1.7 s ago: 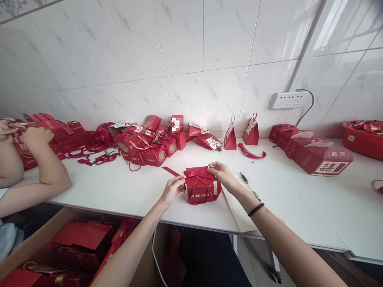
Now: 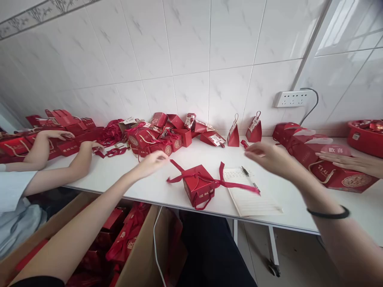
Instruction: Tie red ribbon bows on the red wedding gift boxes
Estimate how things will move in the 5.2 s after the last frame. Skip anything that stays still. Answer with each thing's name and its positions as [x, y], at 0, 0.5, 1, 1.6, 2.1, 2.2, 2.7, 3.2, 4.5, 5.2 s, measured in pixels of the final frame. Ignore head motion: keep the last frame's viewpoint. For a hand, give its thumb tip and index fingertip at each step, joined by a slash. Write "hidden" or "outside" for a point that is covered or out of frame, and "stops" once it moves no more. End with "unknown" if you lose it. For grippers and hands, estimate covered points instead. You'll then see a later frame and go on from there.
small red gift box with gold lettering: [199, 187] [200, 194] [203, 197] [204, 197] [206, 197] [206, 197] [205, 198] [206, 197] [215, 197] [213, 198]
red satin bow ribbon: [206, 180] [200, 185] [203, 187] [204, 188] [206, 190] [206, 190] [213, 192] [205, 188] stops
short red ribbon strip: [178, 167] [178, 167] [178, 167] [178, 167] [178, 167] [178, 167] [178, 167] [178, 167] [178, 167] [175, 180]
left hand: [170, 163]/[168, 163] [193, 185]/[183, 189] [195, 186]/[186, 196] [195, 186]/[188, 198] [192, 188]/[184, 195] [192, 188]/[184, 195] [193, 187]/[188, 198] [194, 187]/[188, 197] [186, 188]/[185, 190] [183, 166]/[186, 159]
right hand: [243, 157]/[244, 158] [210, 183]/[222, 185] [214, 186]/[220, 192] [215, 189]/[222, 197] [220, 193]/[225, 201] [220, 194]/[225, 200] [246, 216]/[249, 218] [231, 189]/[228, 193] [216, 186]/[218, 194] [213, 187]/[216, 195]

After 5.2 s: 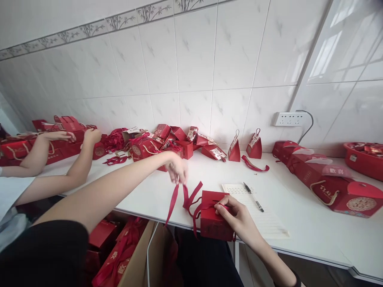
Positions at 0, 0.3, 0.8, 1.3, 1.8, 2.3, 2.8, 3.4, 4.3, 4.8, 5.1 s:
small red gift box with gold lettering: [216, 215] [215, 216] [218, 214] [222, 216] [221, 221] [224, 222] [224, 223] [220, 220] [221, 224] stops
red satin bow ribbon: [206, 206] [207, 207] [214, 203] [221, 205] [221, 212] [216, 206] [211, 204] [212, 199] stops
short red ribbon strip: [178, 194] [199, 164] [208, 166] stops
left hand: [186, 179]/[188, 172] [195, 138]/[194, 121] [203, 204]/[199, 209] [209, 206]/[200, 215] [208, 211]/[197, 220] [209, 203]/[200, 213] [211, 208]/[212, 202] [215, 202]/[212, 200] [211, 197]/[211, 201] [209, 204]/[207, 212] [215, 190]/[217, 194]
right hand: [216, 204]/[219, 212] [216, 204]/[218, 212] [223, 200]/[222, 206] [240, 190]/[241, 200] [245, 213]/[250, 223] [225, 204]/[221, 208] [224, 203]/[214, 197] [220, 200]/[212, 191] [217, 201]/[214, 202] [215, 202]/[212, 201] [216, 205]/[212, 206]

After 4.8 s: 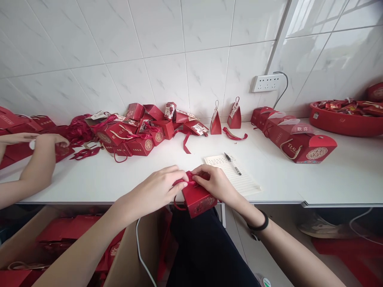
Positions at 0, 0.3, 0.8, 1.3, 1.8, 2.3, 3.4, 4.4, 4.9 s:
red satin bow ribbon: [189, 178] [192, 176] [191, 177] [194, 176] [197, 178] [197, 176] [201, 178] [203, 179] [203, 180]
left hand: [186, 181]/[185, 189] [193, 166]/[196, 169] [193, 182]/[194, 181] [194, 177]/[198, 182] [193, 171]/[198, 180] [193, 171]/[199, 181] [195, 177]/[193, 181] [193, 182]/[192, 188] [192, 181]/[187, 191]
right hand: [195, 177]/[191, 177] [196, 179]/[191, 182] [198, 178]/[196, 177] [198, 175]/[197, 178] [204, 175]/[201, 175] [205, 178]/[201, 184] [212, 178]/[210, 181] [218, 178]/[226, 193] [210, 178]/[220, 189]

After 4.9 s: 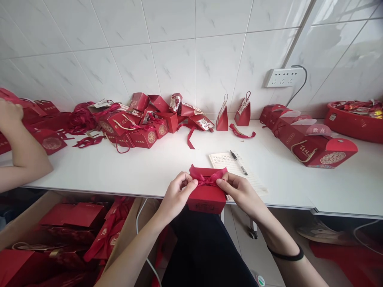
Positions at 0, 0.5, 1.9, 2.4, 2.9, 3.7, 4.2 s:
small red gift box with gold lettering: [206, 191] [207, 192] [202, 174] [203, 182] [202, 184] stops
red satin bow ribbon: [208, 179] [208, 180] [204, 167] [200, 173] [200, 175] [198, 173] [201, 176]
left hand: [196, 179]/[190, 188] [194, 180]/[187, 189] [198, 165]/[197, 152] [195, 165]/[200, 156] [203, 171]/[202, 172] [187, 166]/[182, 179] [184, 168]/[183, 181]
right hand: [216, 177]/[225, 188] [221, 179]/[231, 188] [206, 192]/[208, 205] [212, 213]/[213, 226] [219, 181]/[224, 196] [208, 162]/[220, 175] [216, 167]/[220, 173]

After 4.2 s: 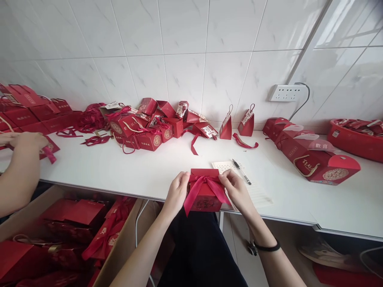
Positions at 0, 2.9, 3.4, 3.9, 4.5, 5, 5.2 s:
small red gift box with gold lettering: [205, 191] outside hidden hidden hidden hidden hidden
red satin bow ribbon: [205, 181] outside hidden hidden hidden hidden hidden
black and clear pen: [241, 171] hidden [266, 170] [245, 155] [244, 159] stops
left hand: [188, 172]/[187, 185] outside unknown

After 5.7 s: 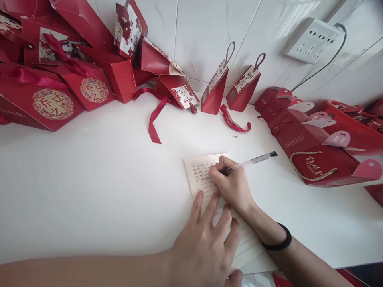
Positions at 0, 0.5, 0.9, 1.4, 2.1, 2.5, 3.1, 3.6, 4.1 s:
black and clear pen: [247, 163] [250, 181] [233, 203] stops
lined paper notepad: [226, 211] [220, 195] [217, 188] stops
small red gift box with gold emblem: [87, 85] [87, 85] [87, 85] [45, 106] [113, 168] [137, 199] [151, 207] [147, 211] [146, 216]
red satin bow ribbon: [72, 62] [72, 62] [72, 62] [30, 88] [108, 156] [140, 181] [136, 181] [148, 180] [143, 184]
left hand: [243, 267]/[236, 220] [218, 218]/[220, 216] [188, 223]/[195, 198] [39, 119]/outside [79, 225]/[74, 164] outside/[62, 212] outside/[117, 254] [129, 250]/[137, 237] [133, 255]/[133, 250]
right hand: [212, 169]/[225, 178] [225, 154]/[220, 149] [235, 153]/[230, 147] [226, 159]/[218, 159] [238, 161]/[229, 159] outside [124, 277]/[114, 258] unknown

